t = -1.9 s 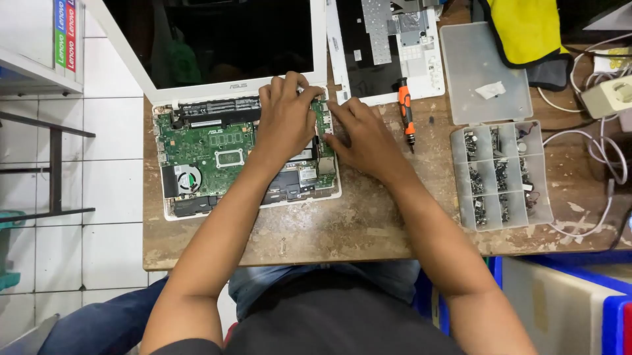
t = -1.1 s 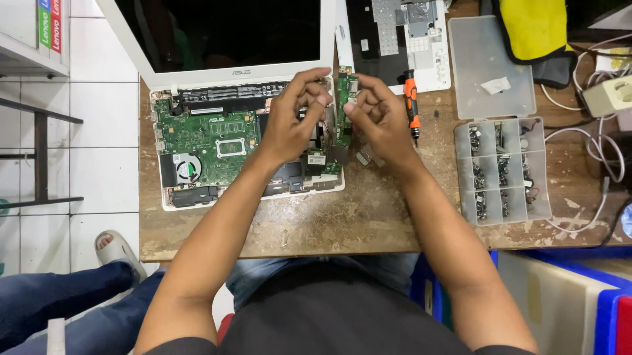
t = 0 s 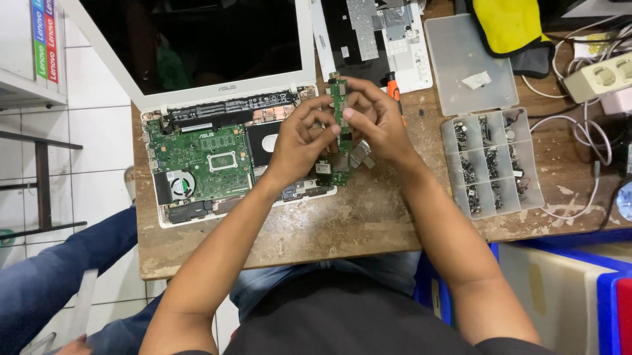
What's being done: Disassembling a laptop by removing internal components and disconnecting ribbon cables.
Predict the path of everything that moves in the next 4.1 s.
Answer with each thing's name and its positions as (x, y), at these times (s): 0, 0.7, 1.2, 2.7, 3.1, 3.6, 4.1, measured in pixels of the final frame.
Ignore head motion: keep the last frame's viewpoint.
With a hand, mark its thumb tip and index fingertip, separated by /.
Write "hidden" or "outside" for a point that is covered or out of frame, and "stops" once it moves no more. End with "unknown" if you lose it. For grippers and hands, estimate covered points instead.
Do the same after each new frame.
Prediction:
small green L-shaped circuit board: (342, 130) (306, 135) (274, 122) (278, 130) (277, 124) (275, 128) (281, 127)
silver ribbon cable with blue tab: (359, 152) (359, 152) (359, 152) (343, 154) (333, 155) (329, 149) (332, 144)
left hand: (338, 129)/(331, 100) (302, 111)/(334, 94) (256, 86)/(287, 65) (273, 109)/(276, 86) (264, 107)/(267, 82) (301, 120)/(259, 86) (318, 145)/(268, 87)
right hand: (346, 110)/(342, 78) (371, 96)/(369, 77) (366, 103)/(359, 93) (365, 150)/(362, 143) (349, 158)/(335, 131) (336, 151)/(345, 154) (333, 159)/(334, 153)

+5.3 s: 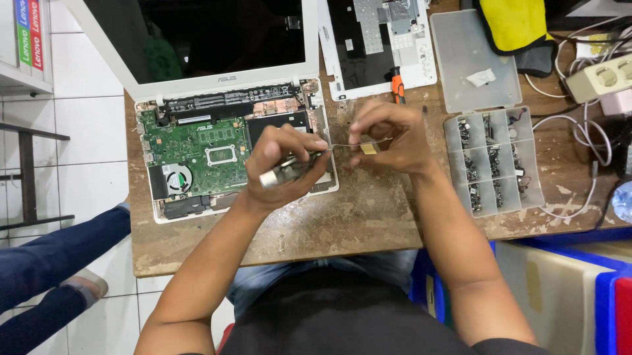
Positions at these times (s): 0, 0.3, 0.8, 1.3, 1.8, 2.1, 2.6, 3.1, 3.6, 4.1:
small green L-shaped circuit board: (293, 170) (307, 217) (285, 183) (280, 187) (272, 184) (275, 186) (273, 184) (289, 121) (291, 117) (289, 116)
silver ribbon cable with blue tab: (361, 144) (368, 147) (372, 141) (369, 128) (369, 132) (368, 131) (369, 130) (381, 122) (368, 125) (370, 127)
left hand: (327, 156)/(272, 134) (325, 153)/(292, 142) (327, 148)/(324, 139) (325, 139)/(323, 143) (328, 138)/(325, 148) (333, 142)/(324, 153) (338, 143)/(326, 145) (325, 132)/(291, 96) (324, 131)/(290, 80) (331, 150)/(293, 81)
right hand: (347, 162)/(351, 131) (342, 162)/(349, 155) (341, 147)/(352, 145) (344, 144)/(344, 120) (346, 144)/(343, 133) (345, 140)/(342, 133) (352, 146)/(344, 134) (360, 129)/(353, 108) (343, 132)/(344, 119) (345, 129)/(350, 121)

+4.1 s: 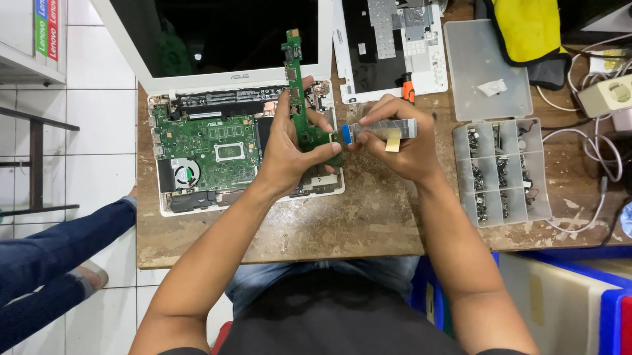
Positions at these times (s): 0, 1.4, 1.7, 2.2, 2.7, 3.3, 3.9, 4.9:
small green L-shaped circuit board: (301, 114) (300, 112) (301, 111) (300, 112) (294, 112) (304, 118) (359, 121) (330, 145)
silver ribbon cable with blue tab: (381, 129) (375, 130) (374, 131) (374, 129) (368, 125) (356, 115) (275, 104) (278, 177)
left hand: (341, 151)/(307, 80) (337, 139)/(310, 108) (338, 136)/(311, 108) (337, 136)/(311, 111) (332, 133)/(306, 107) (323, 123)/(323, 116) (324, 144)/(341, 116) (263, 192)/(256, 163)
right hand: (356, 131)/(361, 123) (350, 126)/(357, 118) (351, 125)/(358, 121) (350, 128)/(355, 121) (344, 151)/(349, 109) (382, 95)/(375, 89) (378, 103)/(360, 94) (330, 119)/(335, 94)

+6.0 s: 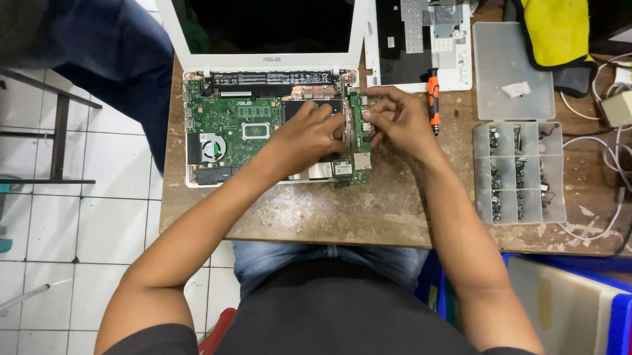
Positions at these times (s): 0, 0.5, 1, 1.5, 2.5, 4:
small green L-shaped circuit board: (360, 138) (354, 132) (355, 130) (354, 130) stops
silver ribbon cable with blue tab: (314, 171) (304, 160) (299, 153) (306, 152) hidden (323, 146)
left hand: (322, 141)/(336, 154) (332, 132)/(334, 131) (284, 124)/(294, 108) (302, 145)/(305, 131) (337, 167)/(330, 149) (351, 117)/(357, 98)
right hand: (365, 116)/(367, 93) (356, 109)/(360, 87) (360, 104)/(364, 86) (360, 102)/(362, 85) (361, 121)/(357, 95) (411, 96)/(408, 67)

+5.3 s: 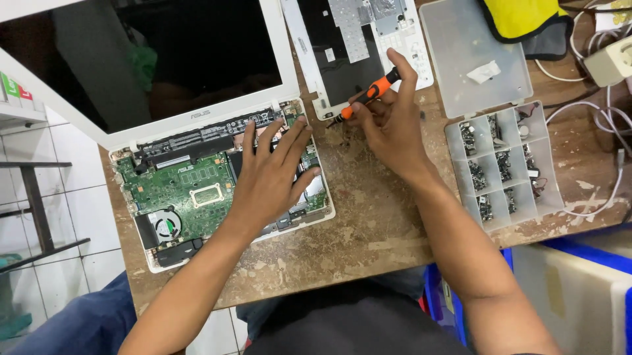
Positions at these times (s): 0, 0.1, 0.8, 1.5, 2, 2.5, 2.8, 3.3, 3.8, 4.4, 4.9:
orange and black screwdriver: (369, 95) (369, 97) (353, 116) (356, 123) (318, 90) (311, 88) (296, 96) (285, 97) (298, 99) (279, 107) (298, 90)
left hand: (321, 170)/(309, 129) (318, 166)/(306, 128) (310, 156)/(302, 146) (311, 156)/(296, 135) stops
right hand: (356, 107)/(388, 54) (358, 104)/(391, 55) (338, 126)/(373, 77) (345, 132)/(397, 82) (315, 100)/(344, 53) (309, 99)/(331, 52) (295, 110)/(296, 67) (289, 109)/(271, 75) (293, 113)/(294, 80) (290, 114)/(272, 94) (294, 105)/(294, 66)

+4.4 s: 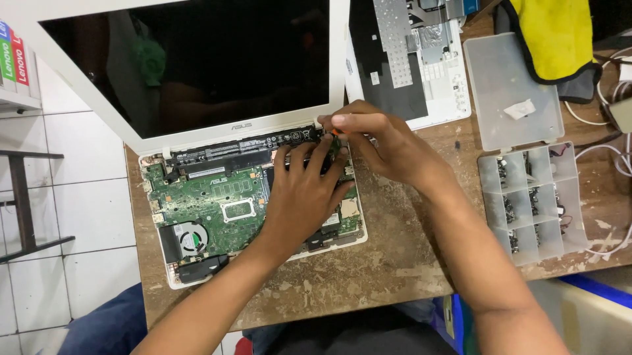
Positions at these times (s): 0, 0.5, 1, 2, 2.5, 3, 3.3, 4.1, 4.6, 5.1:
orange and black screwdriver: (337, 130) (353, 114) (346, 115) (351, 121) (389, 107) (437, 135) (439, 137) (427, 160) (420, 169) (413, 171)
left hand: (353, 180)/(341, 155) (355, 180)/(343, 155) (354, 181)/(342, 153) (355, 182)/(343, 155) (354, 183)/(344, 153) (356, 185)/(346, 153) (357, 183)/(354, 158) (362, 187)/(359, 183) (358, 193)/(351, 191) (360, 199)/(351, 201)
right hand: (342, 137)/(335, 118) (343, 127)/(355, 90) (332, 133)/(340, 94) (339, 134)/(346, 98) (369, 119)/(413, 87) (418, 148)/(462, 108) (418, 148)/(474, 109) (408, 165)/(466, 131) (405, 172)/(467, 137) (397, 166)/(461, 143)

